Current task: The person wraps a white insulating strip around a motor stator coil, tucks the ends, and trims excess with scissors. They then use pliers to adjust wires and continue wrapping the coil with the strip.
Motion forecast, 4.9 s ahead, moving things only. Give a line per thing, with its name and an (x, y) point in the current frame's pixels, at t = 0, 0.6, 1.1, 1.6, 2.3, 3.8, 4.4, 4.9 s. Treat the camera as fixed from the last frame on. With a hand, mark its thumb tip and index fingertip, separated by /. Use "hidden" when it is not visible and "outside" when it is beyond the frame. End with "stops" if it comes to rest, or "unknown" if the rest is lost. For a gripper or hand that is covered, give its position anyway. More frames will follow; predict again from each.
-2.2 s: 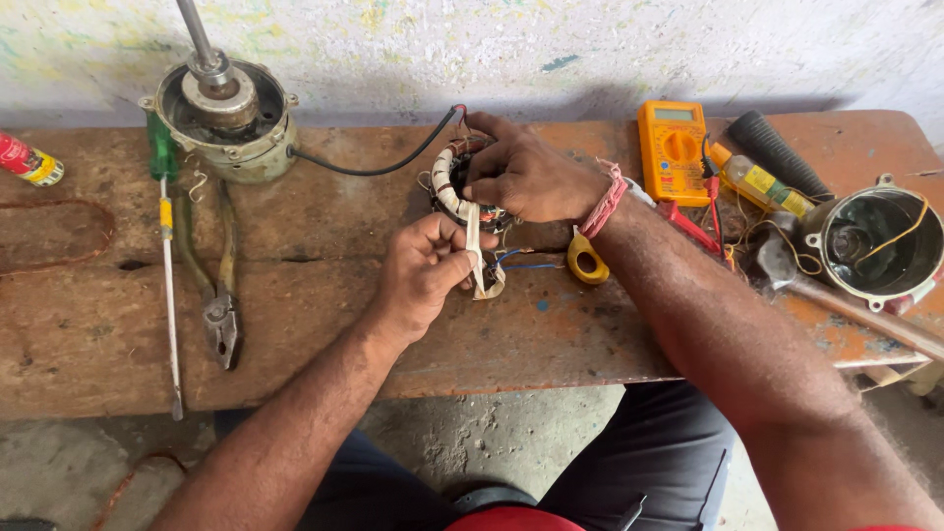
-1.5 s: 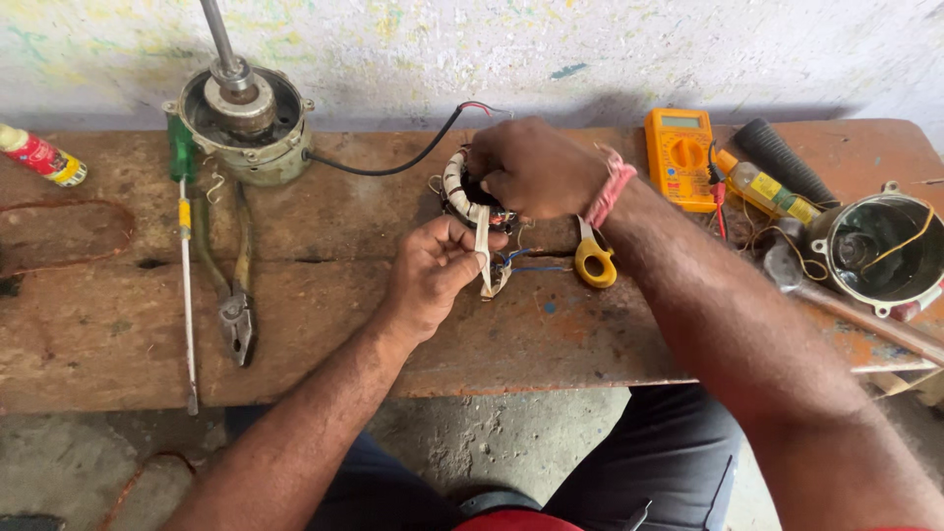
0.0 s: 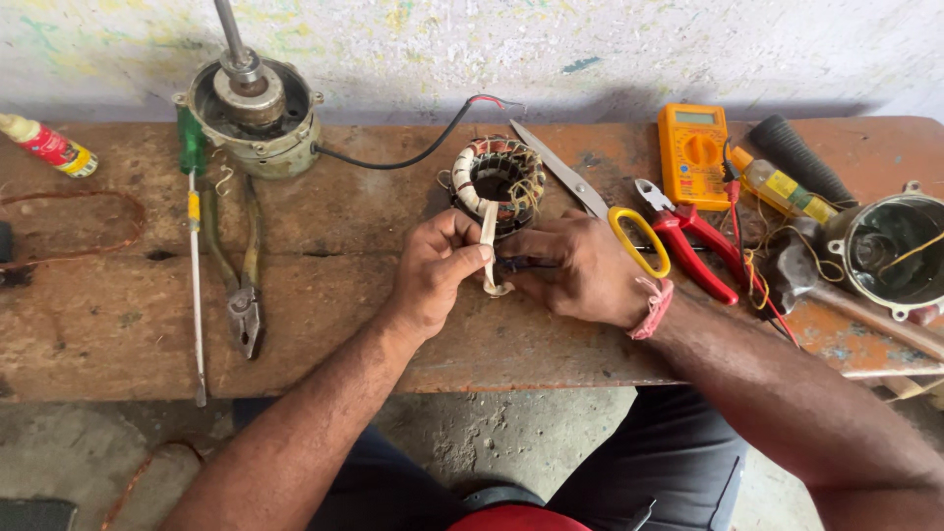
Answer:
white insulating strip: (488, 243) (489, 246) (482, 253) (488, 269) (501, 267) (495, 249) (488, 249) (485, 253)
left hand: (484, 250)/(478, 249) (484, 250)/(482, 249) (481, 240)/(482, 238) (484, 293)/(475, 279) (495, 281)/(488, 276) (488, 268)/(496, 248) (492, 255)/(495, 261) (480, 243)/(468, 236)
right hand: (515, 289)/(504, 257) (530, 292)/(521, 252) (532, 306)/(536, 286) (590, 273)/(592, 235) (499, 251)/(502, 226) (512, 253)/(519, 272) (497, 293)/(507, 292) (531, 276)/(540, 273)

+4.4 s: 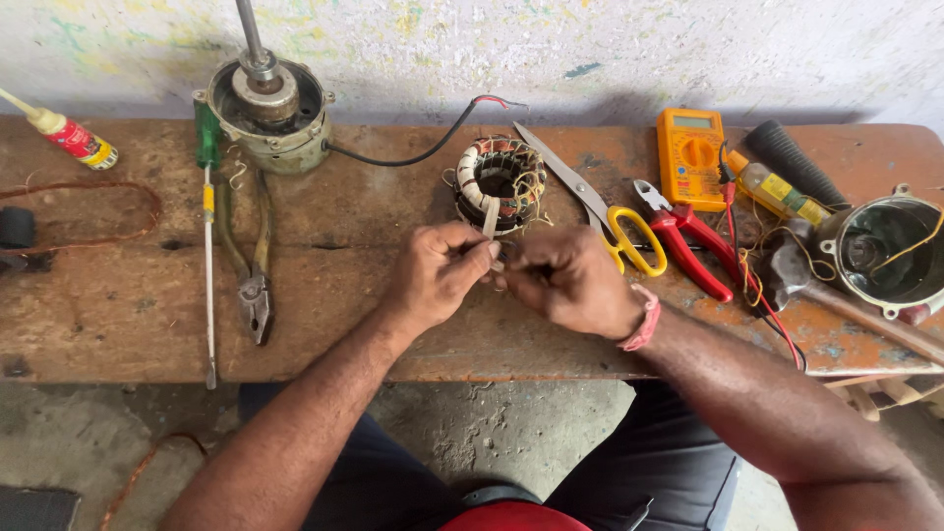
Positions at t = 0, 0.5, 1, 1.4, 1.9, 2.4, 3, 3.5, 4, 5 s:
motor stator coil: (499, 180) (499, 180) (499, 180) (499, 180) (499, 180) (503, 179) (521, 185) (520, 189) (518, 194) (499, 180)
white insulating strip: (493, 243) (489, 248) (491, 253) (490, 254) (492, 249) (492, 245) (501, 247) (501, 246) (500, 247) (496, 217)
left hand: (496, 250)/(499, 256) (485, 239)/(473, 232) (488, 245)/(488, 249) (490, 246)/(488, 248) (491, 246)/(486, 251) (467, 217)/(464, 232) (484, 196)/(482, 191) (496, 200)/(497, 186) (494, 196)/(492, 189) (501, 229)/(496, 233)
right hand: (501, 285)/(510, 284) (534, 270)/(543, 268) (539, 257)/(538, 261) (538, 247)/(541, 256) (516, 239)/(525, 238) (505, 232)/(533, 226) (511, 232)/(535, 225) (510, 232)/(520, 211) (509, 239)/(524, 216) (507, 252)/(523, 235)

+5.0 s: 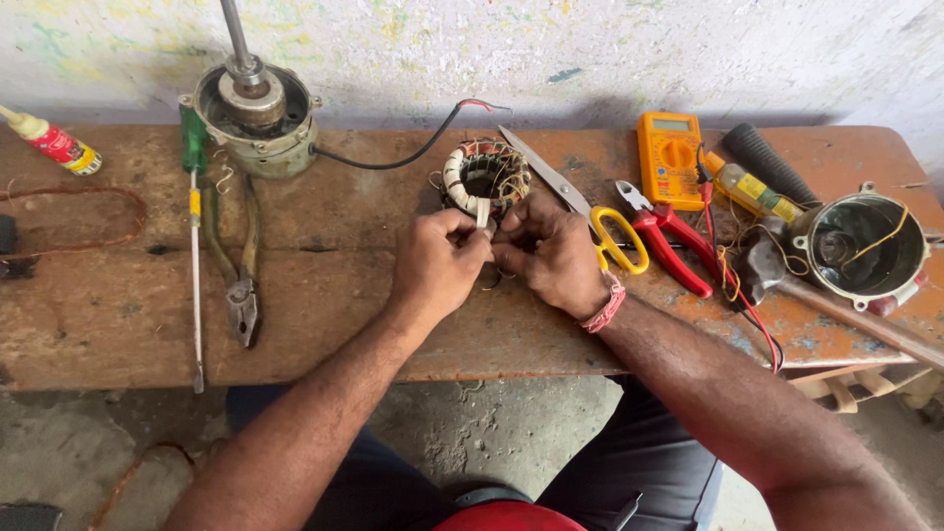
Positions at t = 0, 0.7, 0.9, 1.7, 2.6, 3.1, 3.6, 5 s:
white insulating strip: (484, 217) (494, 224) (495, 224) (499, 230) (518, 213) (521, 212) (513, 227) (497, 237)
left hand: (489, 228)/(484, 232) (485, 234)/(484, 216) (490, 241)/(482, 221) (495, 240)/(483, 233) (487, 226)/(489, 202) stops
right hand: (495, 251)/(510, 233) (510, 187)/(487, 171) (507, 186)/(495, 166) (518, 234)/(495, 211) (519, 213)/(518, 210) (515, 215)/(516, 211) (519, 230)/(516, 229) (523, 192)/(505, 178)

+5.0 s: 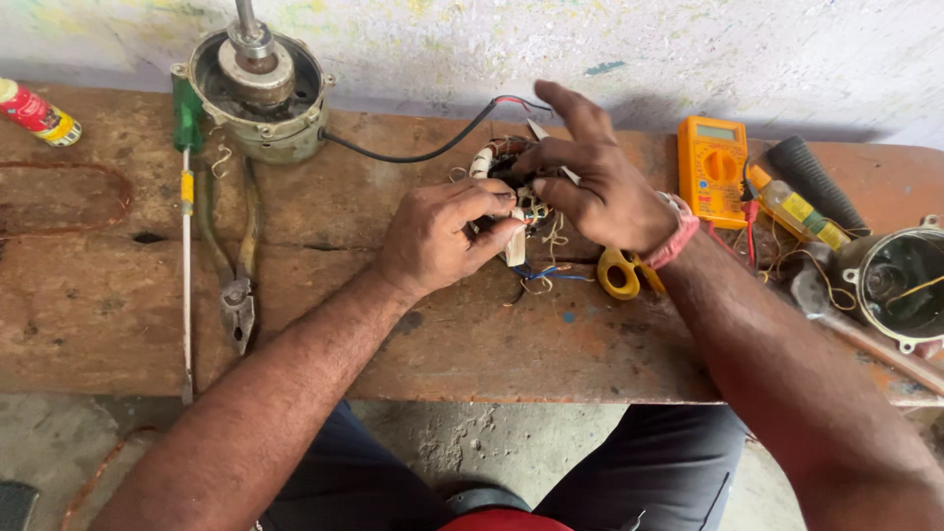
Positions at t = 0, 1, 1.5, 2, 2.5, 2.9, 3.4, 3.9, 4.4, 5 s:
white insulating strip: (515, 243) (543, 151) (535, 188) (539, 188) (538, 188) (541, 188) (537, 186) (530, 177) (487, 224) (499, 212)
left hand: (519, 226)/(507, 206) (520, 250)/(513, 206) (525, 244)/(519, 206) (529, 232)/(522, 195) (526, 226)/(508, 210) (530, 247)/(522, 195) (520, 237)/(525, 206) (485, 206)/(476, 205) (498, 232)/(494, 246) (494, 221)/(500, 221)
right hand: (546, 195)/(527, 178) (552, 96)/(545, 120) (521, 96)/(526, 123) (524, 91)/(530, 116) (526, 91)/(531, 116) (530, 88)/(533, 111) (528, 85)/(531, 108) (542, 130)/(546, 146) (500, 305)/(507, 273) (536, 208)/(542, 195)

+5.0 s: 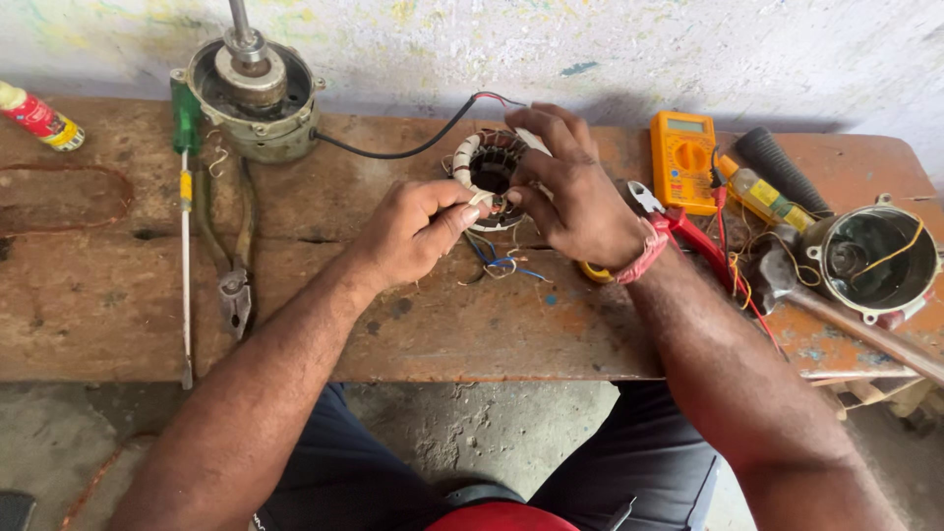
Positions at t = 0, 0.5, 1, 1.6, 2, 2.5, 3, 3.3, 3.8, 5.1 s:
left hand: (476, 211)/(482, 212) (476, 205)/(487, 199) (487, 233)/(501, 213) (483, 211)/(488, 224) (487, 217)/(478, 231) (480, 205)/(477, 220) (469, 199)/(470, 208) (452, 233)/(439, 231) (431, 200)/(437, 182) (484, 288)/(481, 275)
right hand: (514, 197)/(519, 186) (519, 234)/(531, 239) (488, 285)/(475, 281) (548, 168)/(558, 96) (505, 216)/(484, 178) (508, 201)/(518, 188) (499, 208)/(517, 210) (581, 172)/(587, 174) (519, 338)/(511, 329) (543, 196)/(544, 193)

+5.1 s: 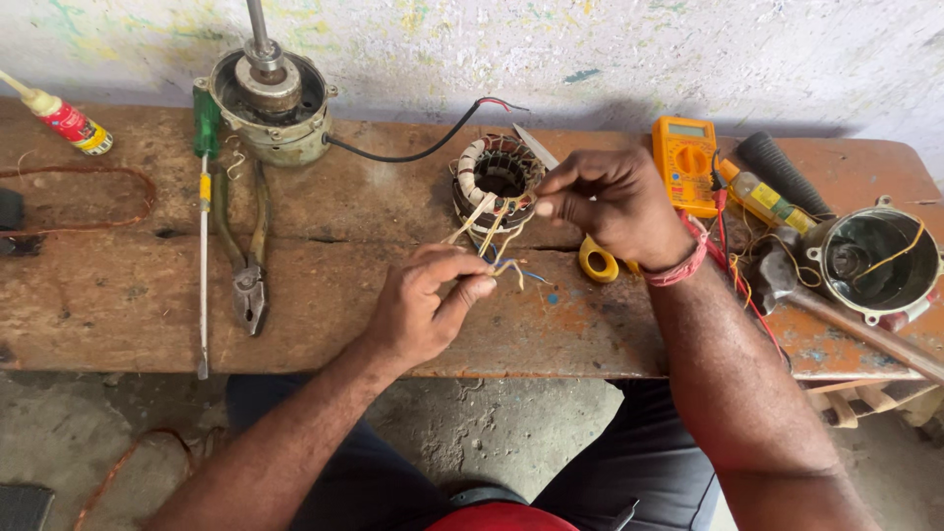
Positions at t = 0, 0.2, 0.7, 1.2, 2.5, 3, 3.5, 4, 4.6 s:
red-handled cutting pliers: (708, 248) (708, 248) (672, 232) (727, 218) (588, 271) (593, 272) (592, 271) (596, 272) (601, 269)
left hand: (488, 285)/(487, 273) (485, 265)/(482, 260) (527, 271)/(529, 263) (525, 233)/(522, 233) (527, 233)/(525, 179) (530, 238)/(528, 179) (532, 243)/(540, 213) (537, 244)/(542, 243) (542, 237)/(541, 237)
right hand: (546, 196)/(547, 194) (630, 116)/(631, 125) (674, 273)/(691, 246) (694, 246)/(719, 234) (575, 316)/(573, 277) (578, 316)/(577, 276) (584, 295)/(594, 254) (583, 290)/(596, 256) (578, 301)/(600, 269)

